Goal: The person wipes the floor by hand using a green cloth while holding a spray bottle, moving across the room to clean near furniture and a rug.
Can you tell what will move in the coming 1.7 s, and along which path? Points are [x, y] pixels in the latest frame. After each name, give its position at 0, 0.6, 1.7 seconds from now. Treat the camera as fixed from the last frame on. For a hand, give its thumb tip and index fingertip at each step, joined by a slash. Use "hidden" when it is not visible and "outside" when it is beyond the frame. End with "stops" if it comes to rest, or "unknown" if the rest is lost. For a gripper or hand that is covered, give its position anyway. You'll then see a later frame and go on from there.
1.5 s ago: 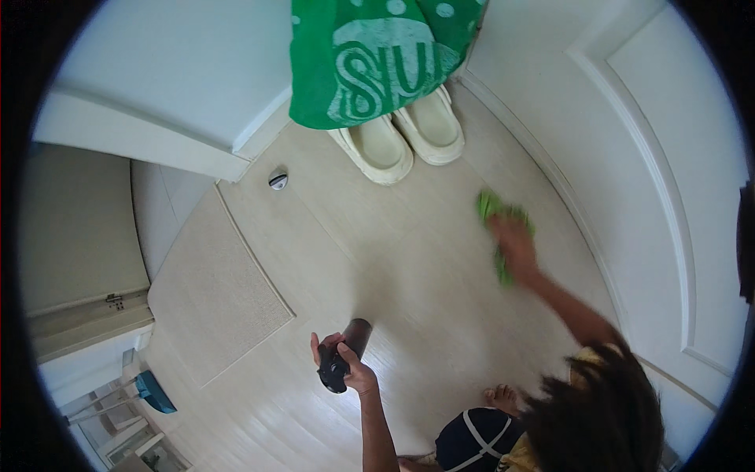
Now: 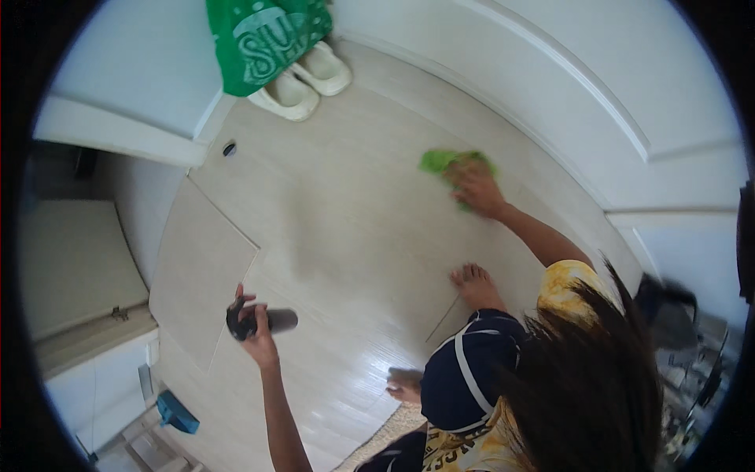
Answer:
green cleaning cloth: [459, 172] [572, 313] [615, 280]
dark spray bottle: [261, 320] [298, 320] [432, 274]
left hand: [259, 305]/[260, 307] [291, 305]/[277, 282] [449, 247]/[440, 195]
right hand: [454, 193]/[449, 171] [551, 323]/[571, 307] [605, 276]/[621, 274]

